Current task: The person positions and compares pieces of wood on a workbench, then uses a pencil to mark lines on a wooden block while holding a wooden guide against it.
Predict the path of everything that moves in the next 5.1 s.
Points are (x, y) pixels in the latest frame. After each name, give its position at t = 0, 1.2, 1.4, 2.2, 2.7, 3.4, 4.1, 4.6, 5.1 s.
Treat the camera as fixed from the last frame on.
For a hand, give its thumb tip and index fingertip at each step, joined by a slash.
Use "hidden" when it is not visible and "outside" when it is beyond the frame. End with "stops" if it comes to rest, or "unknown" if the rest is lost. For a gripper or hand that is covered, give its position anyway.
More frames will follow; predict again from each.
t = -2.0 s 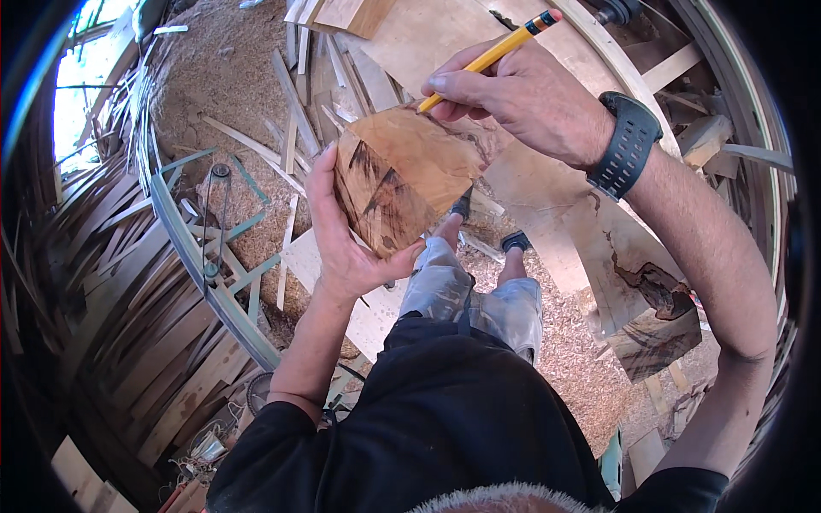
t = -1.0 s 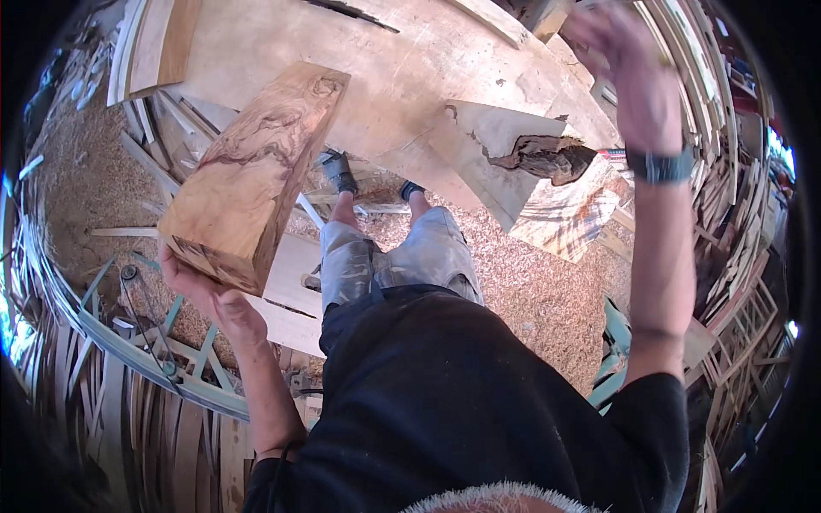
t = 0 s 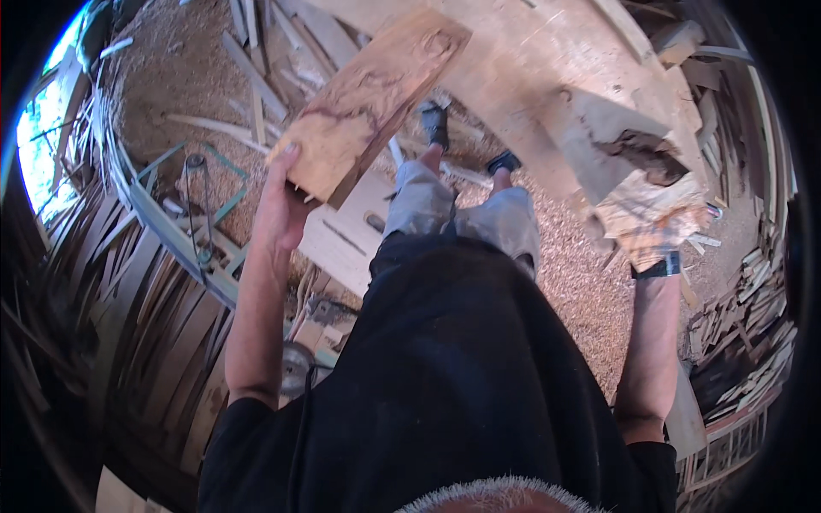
brown wood block with swirling grain: (366, 105) (353, 98) (367, 104) (457, 104) (497, 80) (508, 69) (483, 130) stops
yellow pencil: hidden hidden hidden (618, 151) (617, 158) (545, 256) (488, 186) (567, 159) (538, 123)
stack of pale boards with bark edges: (622, 167) (616, 191) (591, 181) (602, 126) (600, 141) (607, 179) stops
left hand: (291, 143)/(306, 137) (260, 117)/(304, 124) (293, 147)/(307, 139) (371, 167)/(374, 144) (438, 115)/(444, 91) (446, 92)/(459, 82) (501, 158)/(515, 169) (574, 167)/(578, 148) (550, 127)/(541, 117)
right hand: (672, 166)/(636, 152) (658, 189)/(641, 175) (649, 191)/(621, 170) (599, 141)/(621, 124) (609, 141)/(618, 130) (545, 238)/(528, 231) (541, 214)/(541, 211) (625, 214)/(631, 229) (629, 222)/(638, 230)

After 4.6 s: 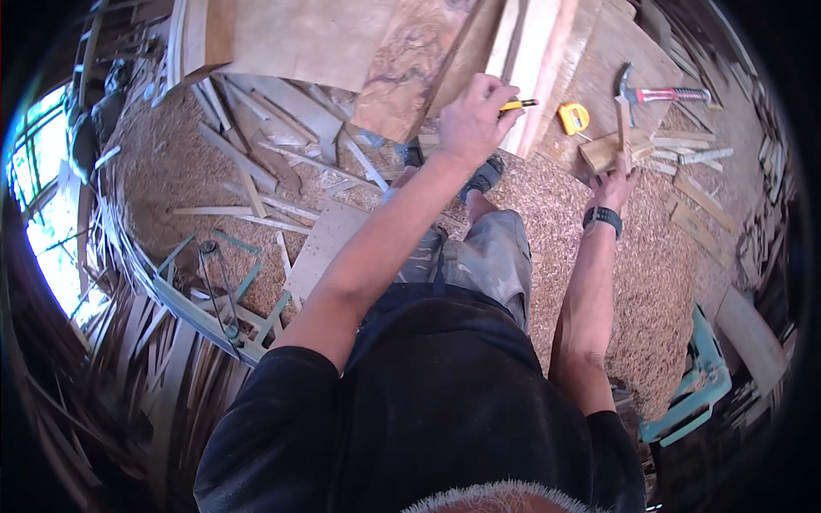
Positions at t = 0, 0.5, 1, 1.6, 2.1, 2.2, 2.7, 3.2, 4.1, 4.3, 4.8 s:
yellow pencil: (511, 106) (461, 86) (485, 82) hidden hidden hidden hidden hidden hidden hidden hidden
cross-shaped wooden marking guide: (617, 150) (631, 156) (572, 150) (545, 125) (544, 132) (544, 136) (555, 108) (559, 94) (550, 135) (562, 90) (553, 141)
left hand: (522, 112)/(516, 89) (475, 83)/(464, 78) (504, 93)/(485, 66) (527, 30)/(512, 10) (562, 33)/(575, 17) stops
right hand: (615, 147)/(632, 164) (622, 153)/(637, 159) (561, 157)/(587, 147) (538, 130)/(560, 117) (540, 131)/(557, 111) (541, 132)/(556, 111) (550, 109)/(568, 95) (548, 94)/(568, 81) (537, 137)/(564, 118) (552, 92)/(575, 75) (544, 146)/(572, 124)

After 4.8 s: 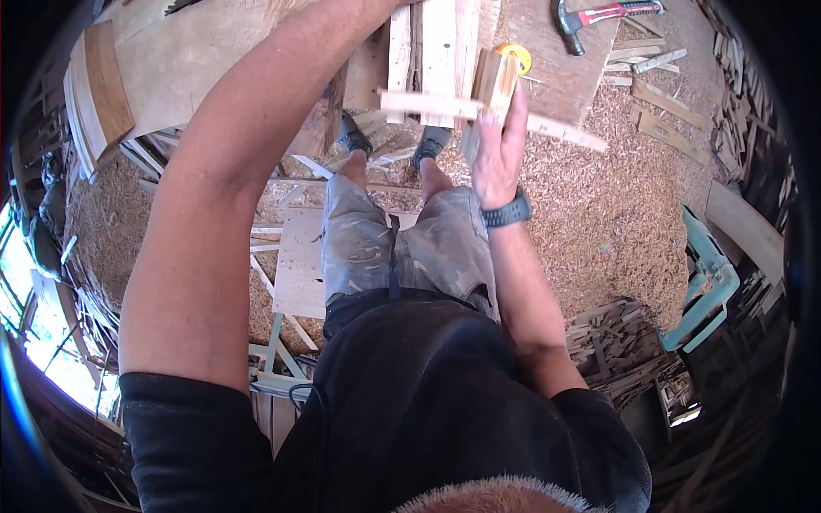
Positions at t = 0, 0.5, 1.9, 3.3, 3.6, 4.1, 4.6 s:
brown wood block with swirling grain: (317, 126) (317, 126) (307, 79) (331, 52) (319, 54) (313, 61) (254, 125)
cross-shaped wooden marking guide: (495, 100) (480, 136) (531, 176) (519, 151) (564, 139) (576, 22) outside
left hand: outside outside outside (257, 131)/(253, 124) (306, 131)/(318, 116) (297, 150)/(301, 138) (206, 205)/(191, 174)
right hand: (486, 107)/(513, 72) (471, 138)/(495, 103) (533, 177)/(558, 155) (515, 155)/(537, 118) (578, 133)/(592, 116) (594, 29)/outside outside

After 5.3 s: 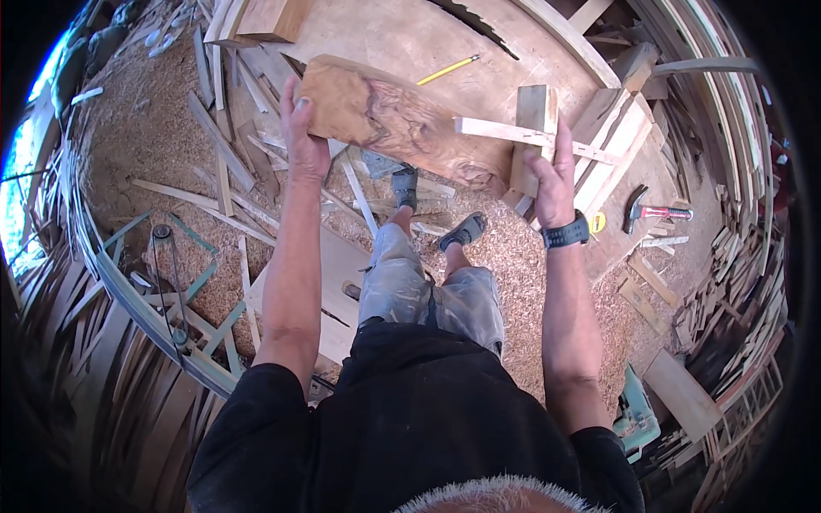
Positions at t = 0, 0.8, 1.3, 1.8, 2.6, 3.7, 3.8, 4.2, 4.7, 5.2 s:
brown wood block with swirling grain: (410, 126) (444, 160) (447, 163) (444, 167) (445, 171) (443, 176) (441, 184) stops
cross-shaped wooden marking guide: (535, 133) (473, 254) (525, 219) (541, 110) (521, 105) (520, 91) (525, 106) (514, 115) (521, 109) (502, 152)
left hand: (312, 96)/(305, 72) (462, 54)/(453, 43) (492, 77)/(484, 66) (477, 72)/(474, 64) (426, 187)/(420, 158) (424, 200)/(419, 166) (422, 202)/(416, 167) (434, 184)/(422, 154) stops
right hand: (533, 157)/(555, 105) (457, 268)/(493, 234) (500, 230)/(547, 203) (539, 110)/(563, 98) (514, 103)/(538, 85) (513, 97)/(536, 78) (515, 103)/(537, 87) (509, 115)/(534, 97) (512, 118)/(536, 100) (501, 146)/(523, 124)

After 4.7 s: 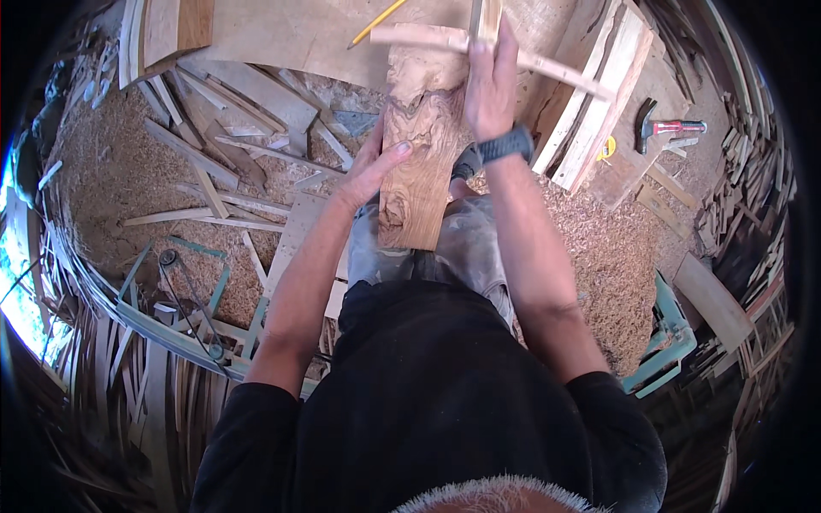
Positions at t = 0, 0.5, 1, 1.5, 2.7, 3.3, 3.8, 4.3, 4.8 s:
cross-shaped wooden marking guide: (485, 36) (474, 92) (480, 56) (473, 79) (508, 47) (487, 109) (502, 29) (503, 36) (610, 41)
left hand: (408, 143)/(396, 106) (407, 145)/(393, 106) (409, 144)/(395, 105) (410, 136)/(395, 101) (415, 164)/(396, 114) (415, 158)/(400, 113) (413, 153)/(396, 109) stops
right hand: (476, 49)/(501, 20) (470, 87)/(492, 52) (480, 67)/(500, 36) (467, 87)/(487, 52) (503, 48)/(523, 29) (479, 113)/(502, 86) (496, 40)/(521, 15) (499, 51)/(516, 25) (578, 25)/(599, 11)

